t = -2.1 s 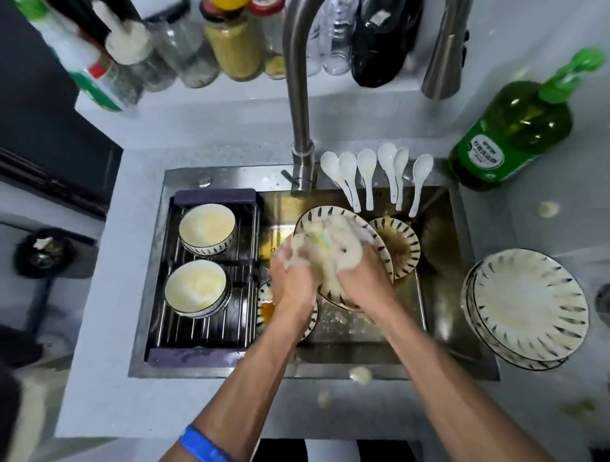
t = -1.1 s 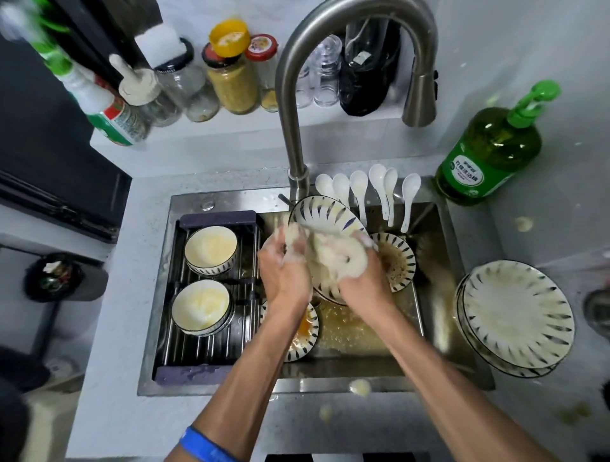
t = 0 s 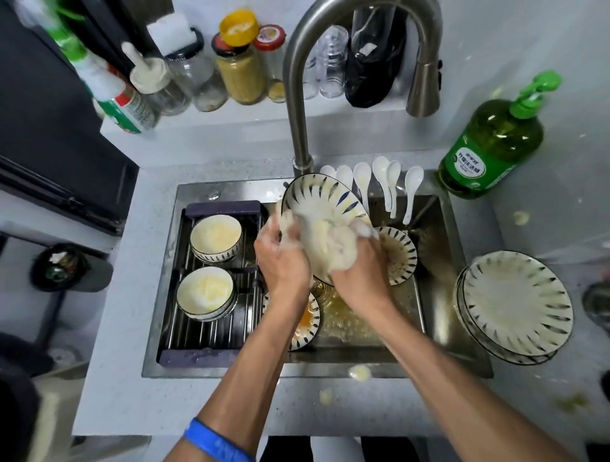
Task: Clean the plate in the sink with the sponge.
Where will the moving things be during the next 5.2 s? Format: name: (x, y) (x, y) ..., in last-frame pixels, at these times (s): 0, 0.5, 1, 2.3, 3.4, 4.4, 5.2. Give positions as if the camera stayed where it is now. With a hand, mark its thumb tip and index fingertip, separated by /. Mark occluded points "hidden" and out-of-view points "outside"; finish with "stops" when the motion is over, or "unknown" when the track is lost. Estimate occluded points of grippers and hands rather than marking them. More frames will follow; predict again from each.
soapy yellow-green sponge: (336, 240) (323, 222) (389, 209) (376, 186) (366, 213) (324, 226) (360, 184)
white plate with blue-striped rim: (326, 227) (340, 229) (329, 229) (322, 213) (327, 214) (312, 205) (310, 198)
left hand: (301, 206)/(304, 215) (298, 217)/(302, 214) (294, 209)/(293, 206) (294, 196)/(296, 186) (297, 213)/(310, 203) (285, 191)/(294, 185) (274, 188)/(291, 195)
right hand: (350, 253)/(345, 226) (310, 221)/(319, 204) (365, 243)/(376, 216) (367, 187)/(370, 183) (351, 244)/(343, 227) (329, 241)/(327, 233) (320, 201)/(325, 181)

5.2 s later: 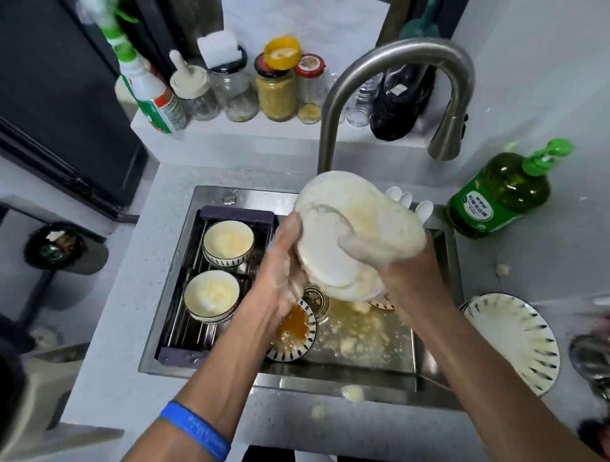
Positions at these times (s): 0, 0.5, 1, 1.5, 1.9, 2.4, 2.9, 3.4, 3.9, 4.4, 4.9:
soapy yellow-green sponge: (393, 229) (425, 215) (346, 224) (385, 241) (348, 239) (380, 275) (498, 303) (579, 338) (412, 308) (412, 328) (373, 289)
white plate with blue-striped rim: (345, 235) (358, 238) (353, 260) (352, 275) (350, 276) (342, 254) (431, 295) (501, 339) (509, 343) stops
white plate with blue-striped rim: (383, 301) (383, 301) (383, 301) (383, 301) (383, 301) (383, 301) (383, 301) (383, 301) (383, 301) (402, 260) (412, 245)
left hand: (307, 218)/(318, 223) (354, 255)/(338, 228) (361, 276)/(340, 240) (365, 282)/(330, 257) (359, 276)/(361, 254) (351, 266)/(340, 247) (424, 337)/(440, 294) (464, 336)/(463, 327) (367, 293)/(372, 292) (372, 280)/(372, 283) (332, 282)/(348, 268)
right hand: (355, 240)/(358, 219) (404, 248)/(421, 207) (375, 244)/(365, 210) (378, 260)/(380, 236) (358, 255)/(355, 213) (381, 292)/(381, 261) (481, 319)/(477, 305) (556, 352)/(562, 329) (399, 307)/(407, 294) (400, 325)/(403, 312) (367, 298)/(372, 280)

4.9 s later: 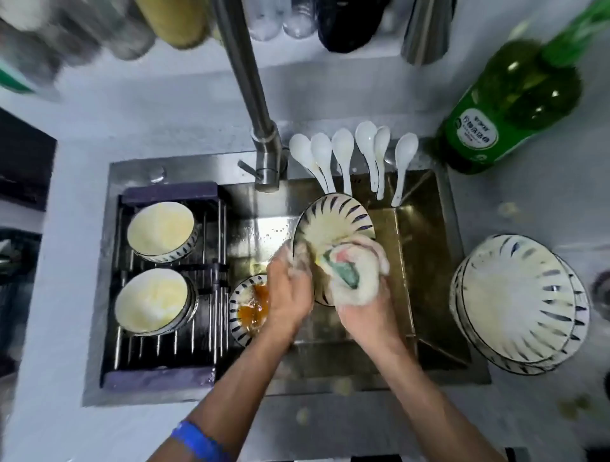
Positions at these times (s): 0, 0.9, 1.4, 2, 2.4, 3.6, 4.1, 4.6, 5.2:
soapy yellow-green sponge: (345, 270) (302, 132) (358, 122) (315, 172) (316, 171) (302, 218) (389, 167) (384, 181) (279, 212)
left hand: (293, 268)/(311, 248) (192, 70)/(222, 112) (217, 60)/(242, 112) (235, 116)/(281, 136) (224, 134)/(254, 130) (145, 57)/outside (209, 126)/(216, 92) (220, 174)/(211, 135) (206, 181)/(229, 181)
right hand: (338, 282)/(342, 258) (310, 175)/(283, 112) (339, 200)/(330, 151) (346, 205)/(351, 131) (315, 192)/(299, 159) (303, 218)/(277, 182) (353, 208)/(355, 163) (348, 198)/(347, 178) (281, 244)/(283, 194)

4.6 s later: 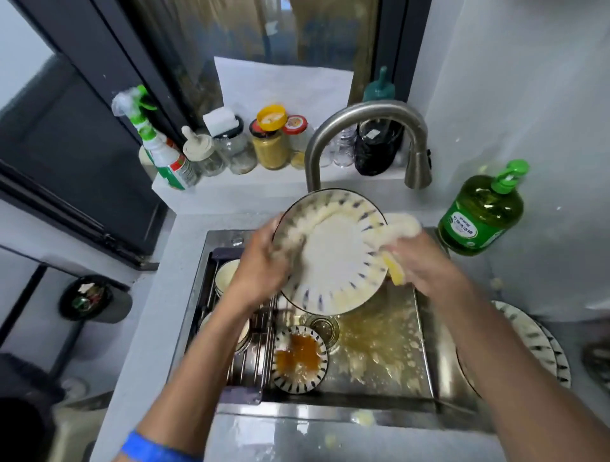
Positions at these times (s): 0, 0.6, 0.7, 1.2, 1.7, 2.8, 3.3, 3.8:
soapy yellow-green sponge: (393, 243) (329, 256) (315, 244) (313, 282) (329, 258) (389, 201) (364, 225) (404, 285)
white plate with blue-striped rim: (332, 251) (335, 247) (342, 258) (300, 243) (307, 210) (342, 256) (342, 258) (337, 282)
left hand: (304, 231)/(304, 213) (294, 235)/(309, 235) (289, 242)/(300, 241) (258, 241)/(259, 229) (257, 189)/(275, 194) (349, 277)/(343, 252) (344, 271)/(331, 250) (332, 328)/(355, 304)
right hand: (370, 251)/(370, 239) (329, 274)/(331, 246) (334, 274)/(330, 251) (321, 310)/(316, 281) (333, 287)/(329, 266) (368, 237)/(377, 203) (346, 281)/(350, 238) (372, 277)/(372, 264)

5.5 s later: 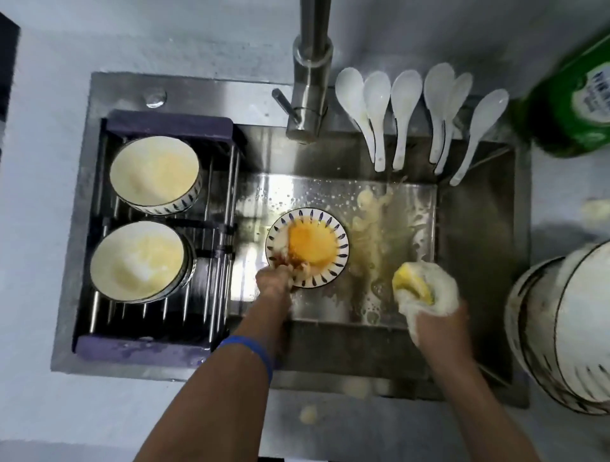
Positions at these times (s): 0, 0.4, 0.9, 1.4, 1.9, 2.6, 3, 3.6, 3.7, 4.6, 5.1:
soapy yellow-green sponge: hidden (445, 316) (348, 242) (461, 113) (440, 103) hidden (231, 178) (404, 250) (455, 214) (588, 157) (407, 172)
white plate with blue-striped rim: hidden (322, 226) (391, 239) (471, 114) (403, 105) hidden (335, 178) hidden hidden (311, 172) (266, 174)

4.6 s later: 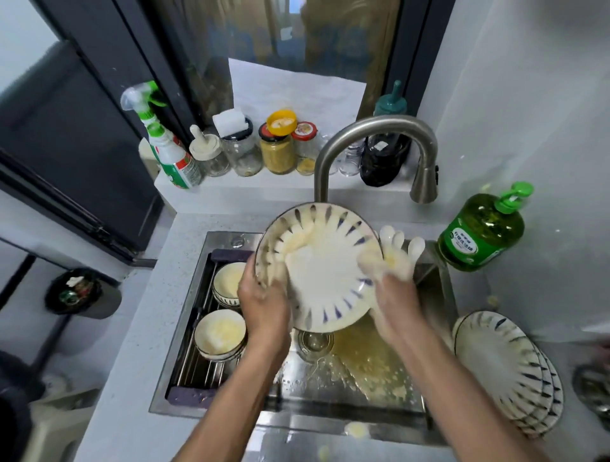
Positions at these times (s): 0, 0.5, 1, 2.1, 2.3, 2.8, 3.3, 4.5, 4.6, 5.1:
soapy yellow-green sponge: (389, 264) (342, 267) (391, 262) (379, 214) (370, 210) (366, 229) (392, 239) (403, 272) (417, 288) (519, 343)
white plate with blue-striped rim: (319, 267) (310, 267) (337, 271) (326, 259) (322, 261) (324, 274) (330, 267) (373, 256) (361, 272) (453, 344)
left hand: (282, 258)/(277, 228) (279, 249)/(316, 278) (339, 292)/(334, 276) (329, 291)/(326, 268) (326, 290)/(324, 261) (316, 282)/(320, 263) (339, 295)/(321, 265) (352, 297)/(368, 270) (354, 307)/(381, 295) (412, 323)/(424, 313)
right hand: (354, 266)/(354, 247) (351, 278)/(345, 256) (375, 299)/(376, 262) (372, 255)/(369, 232) (362, 251)/(369, 225) (341, 250)/(345, 233) (376, 269)/(379, 240) (393, 226)/(380, 234) (401, 264)/(387, 253) (484, 354)/(495, 336)

